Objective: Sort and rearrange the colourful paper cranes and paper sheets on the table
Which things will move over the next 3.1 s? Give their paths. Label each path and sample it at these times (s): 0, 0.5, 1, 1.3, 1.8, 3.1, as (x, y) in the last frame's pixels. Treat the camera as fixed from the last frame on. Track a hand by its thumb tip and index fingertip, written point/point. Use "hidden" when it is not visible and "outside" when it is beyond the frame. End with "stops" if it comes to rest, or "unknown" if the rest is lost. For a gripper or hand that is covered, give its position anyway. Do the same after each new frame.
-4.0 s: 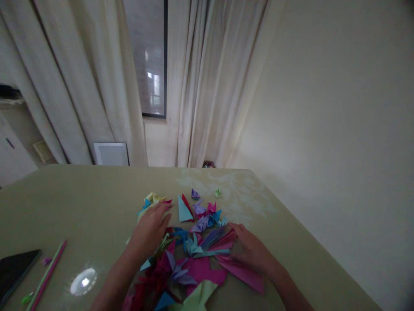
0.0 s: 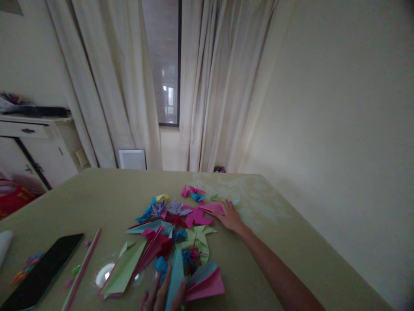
pile of colourful origami: (173, 238) (173, 245) (186, 240) (179, 251) (181, 253) (191, 219)
pink paper plane: (212, 209) (180, 228) (191, 230) (192, 255) (200, 250) hidden
right hand: (214, 211)/(217, 201) (190, 210)/(186, 202) (212, 267)/(208, 234) (194, 220)/(194, 203) (191, 204)/(193, 203) (222, 259)/(223, 227)

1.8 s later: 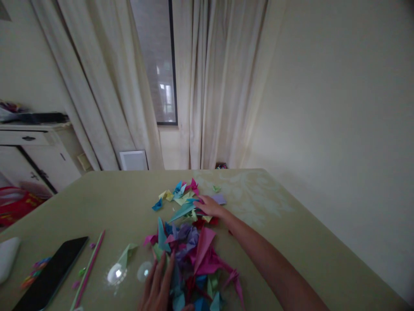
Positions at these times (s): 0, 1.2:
pile of colourful origami: (184, 251) (193, 217)
right hand: (192, 202)/(195, 201) (226, 254)/(226, 223)

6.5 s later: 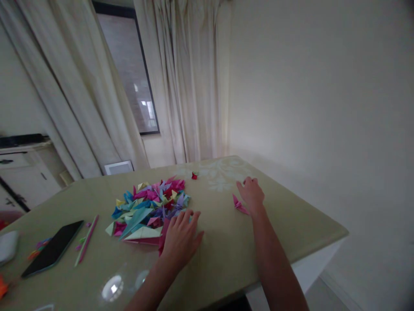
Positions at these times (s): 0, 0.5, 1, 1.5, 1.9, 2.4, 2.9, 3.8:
small pink paper crane: (239, 206) (218, 206) (201, 204) (197, 203) (186, 205) (184, 207) stops
light blue paper crane: (184, 200) (184, 200) (184, 200) (181, 207) (177, 206) (176, 205) (180, 204) (179, 207)
left hand: (198, 230)/(200, 217) (178, 213)/(176, 206) (172, 212)/(171, 212) (174, 213)/(173, 218) (173, 212)/(172, 217) (175, 210)/(169, 209) (178, 212)/(174, 203) (182, 214)/(177, 204)
right hand: (237, 182)/(242, 184) (220, 199)/(218, 197) (204, 199)/(201, 197) (198, 196)/(197, 193) (191, 200)/(192, 198) (186, 206)/(187, 203) (187, 206)/(188, 202) (187, 204)/(190, 200)

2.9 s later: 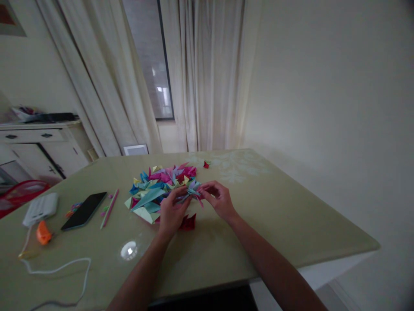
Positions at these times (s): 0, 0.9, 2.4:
left hand: (191, 197)/(187, 188) (195, 199)/(191, 189) (196, 197)/(197, 192)

